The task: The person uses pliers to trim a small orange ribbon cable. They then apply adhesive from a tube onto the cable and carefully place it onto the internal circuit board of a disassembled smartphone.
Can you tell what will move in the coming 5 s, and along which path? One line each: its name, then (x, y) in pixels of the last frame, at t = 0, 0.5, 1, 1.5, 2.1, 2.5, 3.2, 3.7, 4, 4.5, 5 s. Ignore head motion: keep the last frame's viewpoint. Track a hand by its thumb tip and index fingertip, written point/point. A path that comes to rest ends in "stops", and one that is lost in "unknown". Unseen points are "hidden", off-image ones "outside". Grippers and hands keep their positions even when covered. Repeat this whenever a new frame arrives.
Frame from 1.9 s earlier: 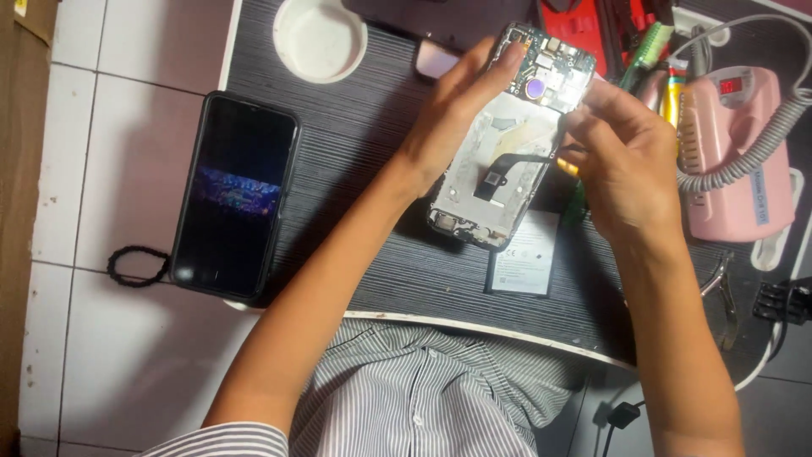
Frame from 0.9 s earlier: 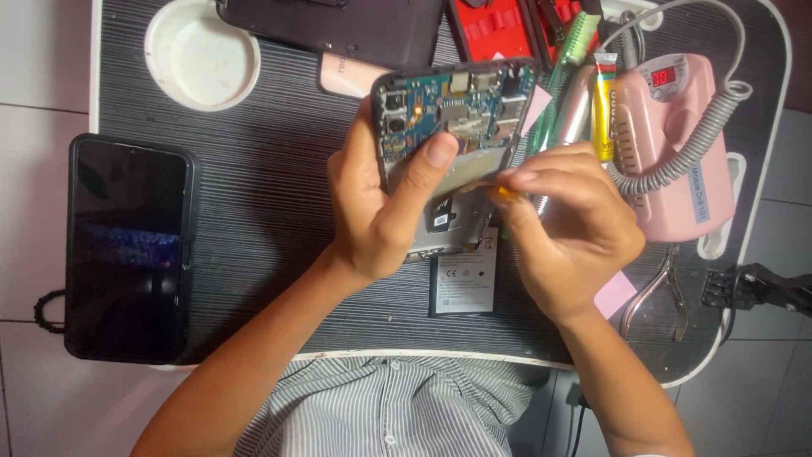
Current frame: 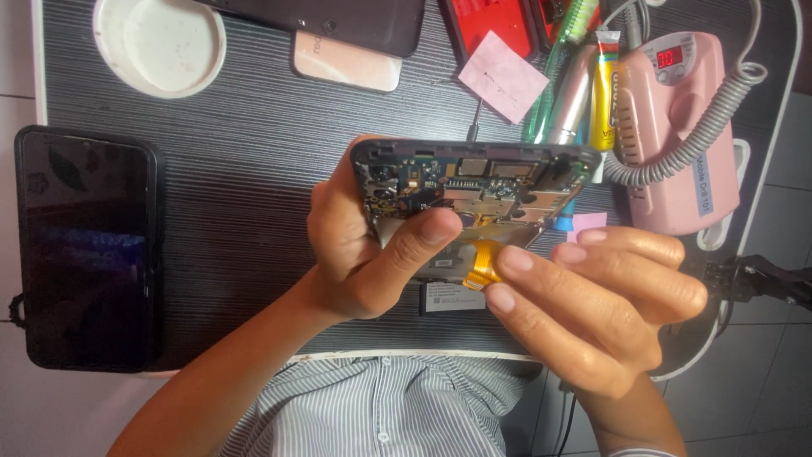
disassembled smartphone: (467, 207) (477, 217) (497, 243) (471, 239) (453, 204) (452, 205) (493, 280) (487, 278) (479, 266) (461, 200) (454, 211)
orange and black ribbon cable: (483, 263) (512, 235) (525, 250) (508, 244) (499, 213) (500, 214) hidden hidden hidden (493, 213) (489, 213)
left hand: (449, 216)/(423, 189) (457, 231)/(442, 187) (477, 264)/(474, 219) (494, 296)/(459, 195) (477, 193)/(438, 139) (476, 198)/(431, 136) (506, 278)/(483, 241) (497, 259)/(475, 243) (493, 271)/(466, 224) (480, 213)/(450, 163) (488, 199)/(442, 164)
right hand: (523, 286)/(503, 282) (534, 251)/(549, 236) (530, 258)/(561, 249) (509, 244)/(546, 247) (508, 226)/(531, 215) (508, 226)/(532, 215) (566, 243)/(571, 289) (560, 255)/(564, 288) (519, 279)/(603, 240) (506, 209)/(505, 193) (502, 204)/(511, 202)

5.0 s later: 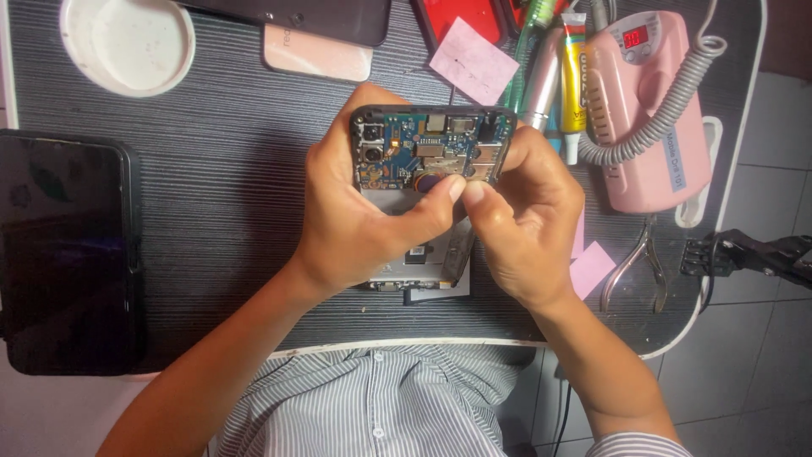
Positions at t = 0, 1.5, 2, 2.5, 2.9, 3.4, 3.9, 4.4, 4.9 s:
disassembled smartphone: (428, 193) (346, 142) (339, 155) (342, 154) (340, 149) (386, 169) (388, 164) (386, 168) (385, 172)
orange and black ribbon cable: (462, 193) (370, 92) (365, 100) (367, 100) (360, 92) (416, 129) (420, 131) (421, 141) (419, 146)
small black screwdriver: (450, 96) (450, 96) (450, 96) (450, 96) (483, 95) (529, 93) (511, 153) (500, 161) (501, 163)
left hand: (459, 179)/(411, 145) (355, 77)/(345, 32) (373, 87)/(362, 35) (371, 87)/(355, 47) (367, 75)/(354, 40) (413, 114)/(386, 65) (414, 116)/(391, 70) (416, 123)/(397, 77) (415, 129)/(398, 87)
right hand: (474, 183)/(484, 183) (662, 250)/(631, 223) (548, 171)/(538, 152) (535, 182)/(515, 157) (477, 125)/(460, 113) (501, 96)/(512, 88) (462, 134)/(493, 146) (450, 148)/(482, 162) (449, 152)/(485, 170)

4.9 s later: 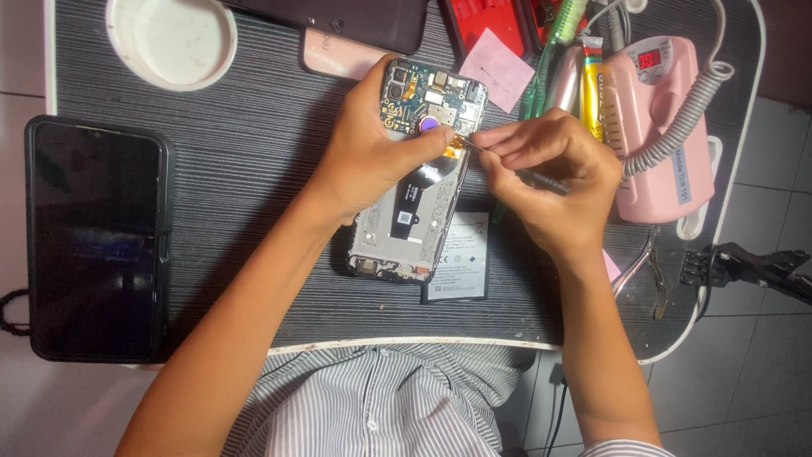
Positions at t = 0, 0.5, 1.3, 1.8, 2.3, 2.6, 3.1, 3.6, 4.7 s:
small black screwdriver: (518, 169) (515, 171) (523, 171) (535, 170) (519, 168) (516, 169) (514, 170) (518, 170) (512, 170)
left hand: (449, 132)/(435, 92) (449, 136)/(434, 88) (453, 137)/(437, 91) (453, 131)/(438, 83) (447, 116)/(435, 92) (449, 120)/(439, 89) (449, 124)/(435, 93) stops
right hand: (481, 155)/(516, 173) (475, 156)/(508, 175) (488, 155)/(519, 177) (504, 154)/(533, 168) (486, 151)/(516, 169) (480, 153)/(512, 171) stops

